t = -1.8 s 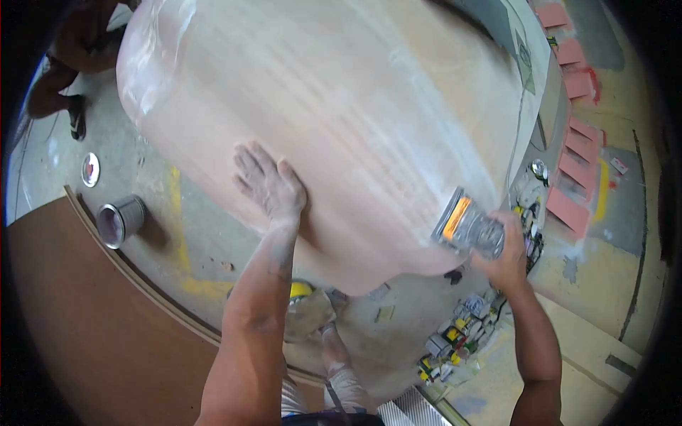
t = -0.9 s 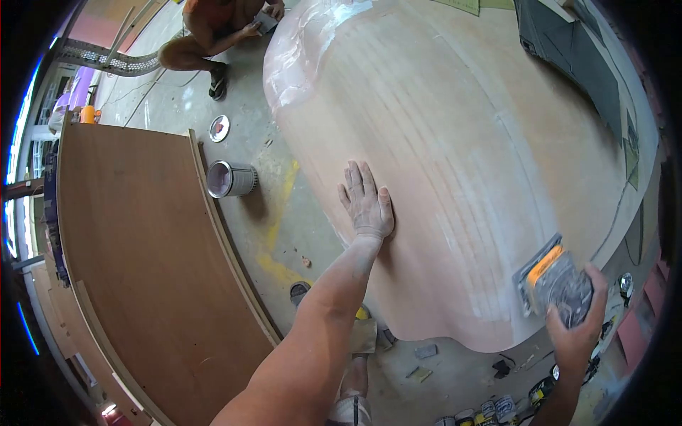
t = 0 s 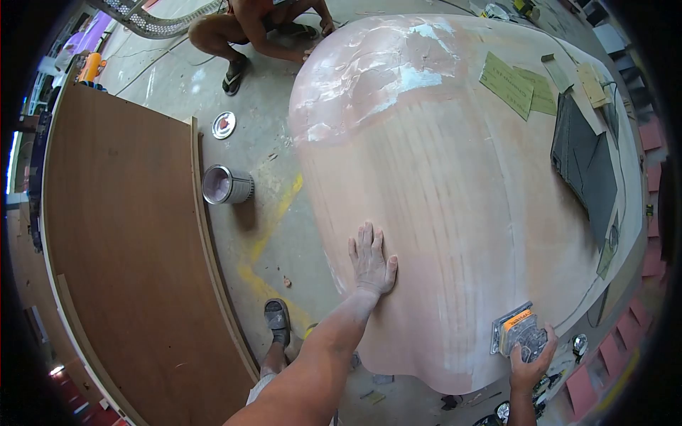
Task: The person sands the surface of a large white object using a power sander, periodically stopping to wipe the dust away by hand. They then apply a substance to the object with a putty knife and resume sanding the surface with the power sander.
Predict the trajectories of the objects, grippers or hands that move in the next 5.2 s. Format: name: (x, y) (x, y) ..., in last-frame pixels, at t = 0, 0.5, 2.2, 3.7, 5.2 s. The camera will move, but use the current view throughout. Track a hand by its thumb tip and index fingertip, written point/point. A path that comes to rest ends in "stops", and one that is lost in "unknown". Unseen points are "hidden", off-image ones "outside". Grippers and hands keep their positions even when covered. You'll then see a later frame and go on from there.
yellow and green can with a padded top: (350, 365) (350, 365) (297, 349) hidden hidden
left hand: (395, 256)/(376, 229) (395, 255)/(377, 229) (405, 254)/(386, 227) (375, 309)/(384, 286) (378, 268)/(360, 234)
right hand: (521, 350)/(547, 326) (524, 346)/(550, 324) (294, 360)/(303, 345) (307, 367)/(322, 354) (318, 363)/(332, 353)

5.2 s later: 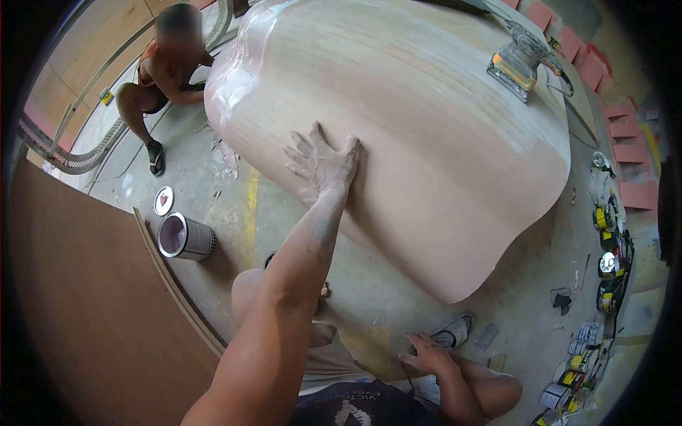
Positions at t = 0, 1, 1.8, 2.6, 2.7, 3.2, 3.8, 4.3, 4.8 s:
gray and orange power sander: (519, 62) (519, 62) (519, 62) (519, 62) (519, 62) (529, 72) (591, 210) (587, 207) (551, 131)

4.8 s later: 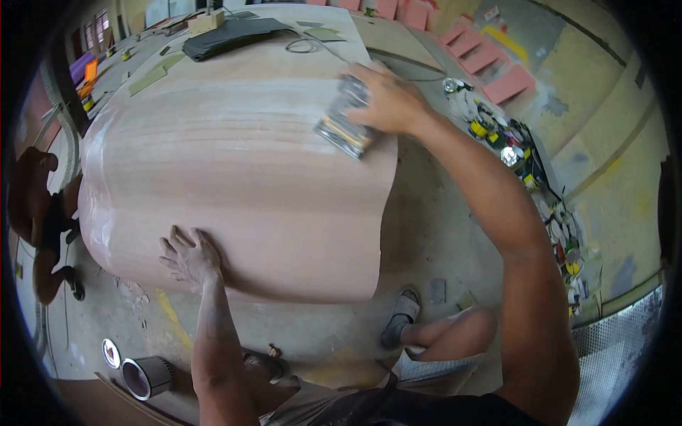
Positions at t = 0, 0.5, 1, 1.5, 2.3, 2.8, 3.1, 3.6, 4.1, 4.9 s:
gray and orange power sander: (348, 117) (400, 137) (330, 107) (387, 112) (360, 121) (380, 143) (386, 118) (347, 106) (353, 101) (389, 108)
right hand: (351, 116)/(345, 79) (409, 138)/(401, 98) (330, 102)/(319, 67) (392, 107)/(384, 73) (362, 118)/(357, 80) (386, 143)/(381, 103) (390, 114)/(381, 79) (347, 101)/(336, 71) (352, 95)/(341, 65) (388, 104)/(384, 74)

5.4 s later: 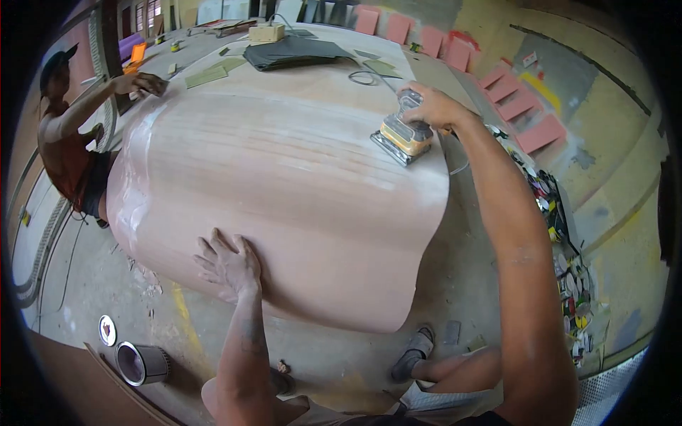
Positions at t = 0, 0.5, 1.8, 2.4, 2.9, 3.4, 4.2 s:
gray and orange power sander: (405, 130) (342, 134) (377, 181) (373, 183) (393, 188) (402, 176) (342, 127)
right hand: (402, 122)/(399, 99) (342, 130)/(335, 98) (389, 189)/(375, 150) (379, 189)/(372, 148) (391, 207)/(389, 167) (407, 169)/(408, 130) (340, 114)/(347, 81)

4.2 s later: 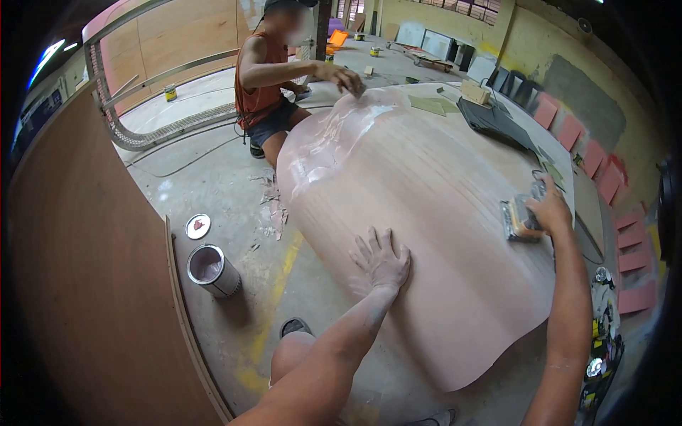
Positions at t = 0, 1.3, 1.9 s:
gray and orange power sander: (524, 213) (488, 196) (553, 272)
right hand: (529, 203)/(542, 181) (496, 186)/(501, 161) (559, 273)/(573, 245)

